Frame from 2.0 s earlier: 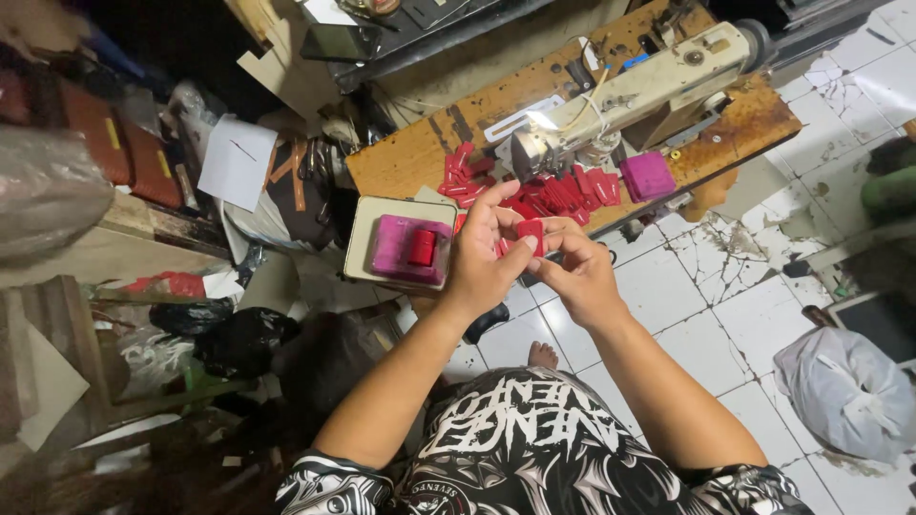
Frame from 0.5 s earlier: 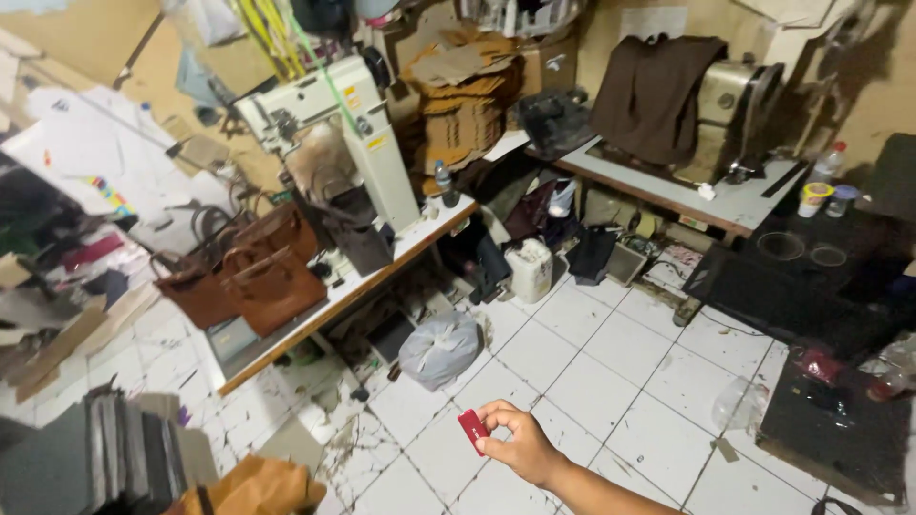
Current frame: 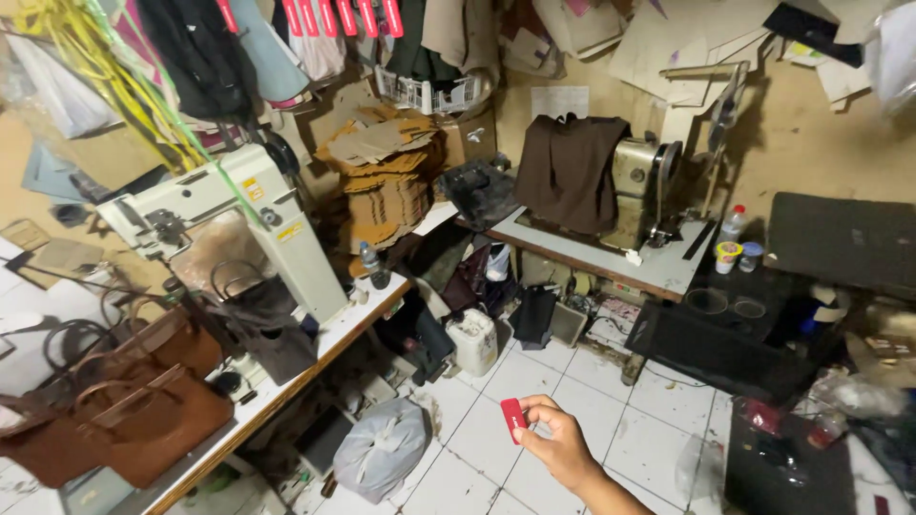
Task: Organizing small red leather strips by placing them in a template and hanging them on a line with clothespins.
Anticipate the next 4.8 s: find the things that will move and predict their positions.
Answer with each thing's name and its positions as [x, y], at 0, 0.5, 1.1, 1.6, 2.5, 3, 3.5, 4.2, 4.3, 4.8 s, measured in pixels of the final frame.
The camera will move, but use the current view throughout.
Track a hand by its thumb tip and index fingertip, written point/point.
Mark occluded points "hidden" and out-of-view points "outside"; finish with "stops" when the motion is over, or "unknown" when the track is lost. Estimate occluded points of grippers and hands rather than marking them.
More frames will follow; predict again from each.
red leather strip: [514, 419] [561, 347] [553, 226] [581, 140] [570, 77] [535, 24] [533, 14] [528, 3] stops
right hand: [518, 431]/[523, 436] [560, 358]/[565, 361] [546, 235]/[550, 235] [576, 149]/[581, 150] [567, 87]/[571, 88] [533, 37]/[541, 37] [532, 29]/[539, 28] [526, 17]/[532, 17] stops

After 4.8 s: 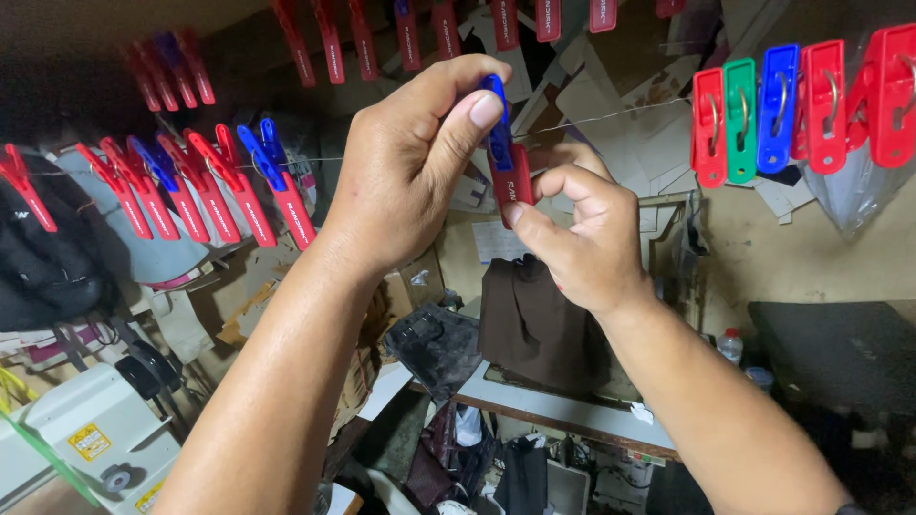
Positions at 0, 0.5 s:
left hand: [489, 104]/[506, 80] [467, 98]/[484, 40]

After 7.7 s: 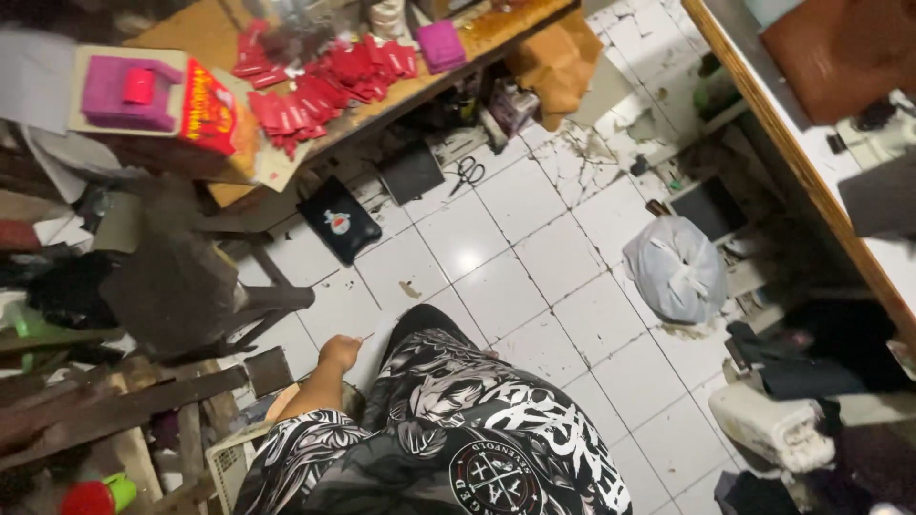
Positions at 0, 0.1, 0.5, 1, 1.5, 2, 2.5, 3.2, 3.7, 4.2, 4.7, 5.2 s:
red leather strip: hidden hidden hidden hidden hidden hidden [271, 106] [80, 66] [74, 51] [71, 40] [78, 47] [92, 30]
left hand: [365, 334]/[354, 338] [358, 339]/[352, 345] [310, 314]/[308, 314] [257, 361]/[261, 366] [246, 359]/[256, 363] [302, 373]/[305, 377] [255, 341]/[255, 346] [64, 77]/[41, 12] [29, 43]/[26, 27] [41, 36]/[34, 19] [53, 14]/outside [55, 13]/outside

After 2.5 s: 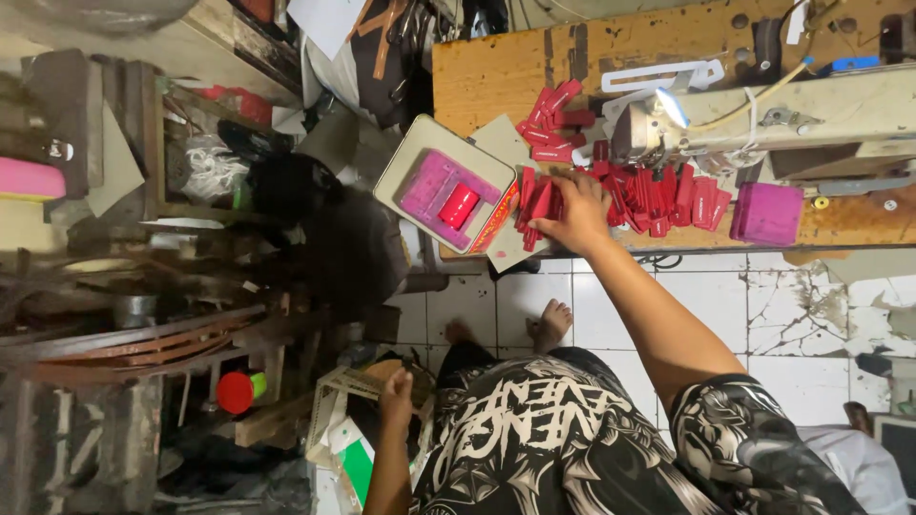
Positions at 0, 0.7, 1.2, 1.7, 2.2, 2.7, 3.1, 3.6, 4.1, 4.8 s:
red leather strip: [542, 203] [459, 302] [466, 302] [464, 274] [458, 252] [470, 212] [478, 210] [478, 205] [477, 200] [454, 192]
left hand: [409, 373]/[404, 367] [444, 316]/[460, 263] [439, 301]/[446, 293] [448, 285]/[451, 266] [458, 231]/[471, 199] [456, 215]/[470, 203] [467, 209]/[471, 202] [467, 205]/[470, 201] [461, 205]/[461, 199] [438, 191]/[438, 185]
right hand: [530, 228]/[553, 180] [487, 352]/[446, 274] [464, 338]/[460, 259] [459, 282]/[470, 269] [458, 266]/[463, 266] [461, 216]/[472, 217] [471, 205]/[476, 201] stops

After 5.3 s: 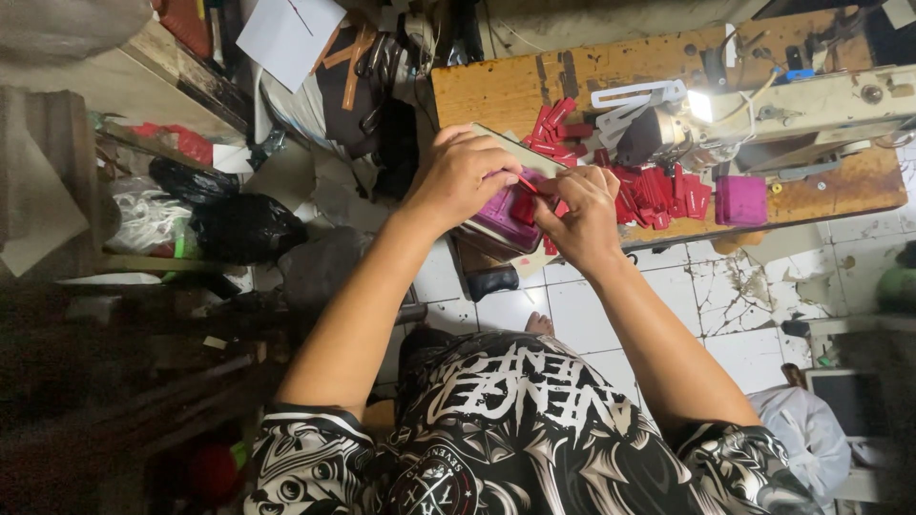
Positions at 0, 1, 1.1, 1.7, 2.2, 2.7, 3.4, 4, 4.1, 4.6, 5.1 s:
red leather strip: [527, 185] [546, 197] [546, 198] [556, 194] [546, 188] [548, 188] [541, 179] [531, 183] [532, 185] [544, 195] [553, 195]
left hand: [518, 181]/[516, 174] [529, 193]/[530, 187] [529, 194]/[530, 187] [535, 193]/[539, 188] [529, 189]/[533, 184] [518, 186]/[537, 164] [539, 190]/[561, 147] [522, 188]/[540, 151] [521, 188]/[540, 153] [529, 197]/[551, 166] [535, 201]/[558, 173]
right hand: [537, 200]/[541, 192] [565, 207]/[563, 202] [566, 207]/[564, 202] [563, 210]/[565, 182] [530, 203]/[545, 193] [540, 202]/[556, 201] [540, 207]/[552, 199] [537, 208]/[545, 195] [538, 208]/[545, 196] [553, 217]/[563, 207] [570, 212]/[578, 204]

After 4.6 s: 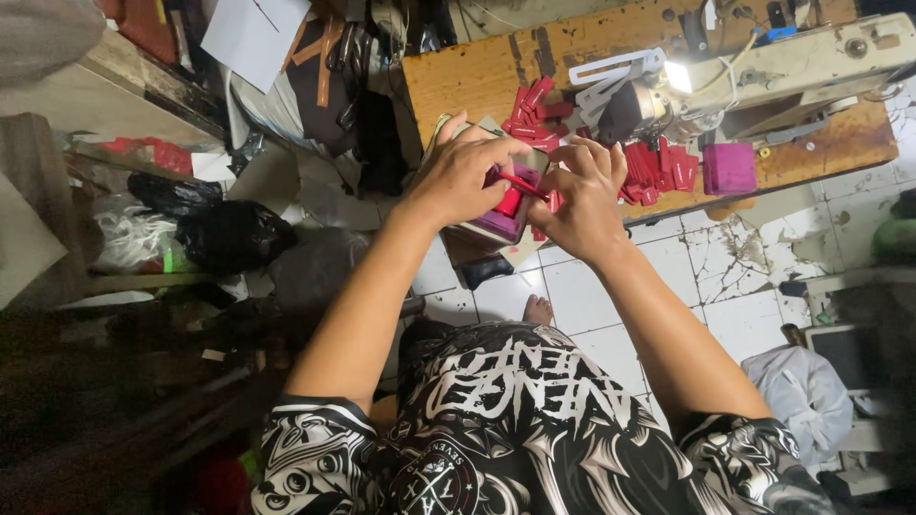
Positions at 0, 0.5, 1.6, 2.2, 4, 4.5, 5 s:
red leather strip: [522, 185] [532, 184] [577, 180] [601, 207] [740, 400] outside outside
left hand: [507, 188]/[526, 154] [514, 192]/[535, 160] [569, 180]/[571, 116] [608, 205]/[600, 129] unknown
right hand: [535, 206]/[544, 195] [550, 200]/[557, 192] [571, 209]/[579, 202] [614, 248]/[624, 186] [725, 403]/[728, 408] outside outside

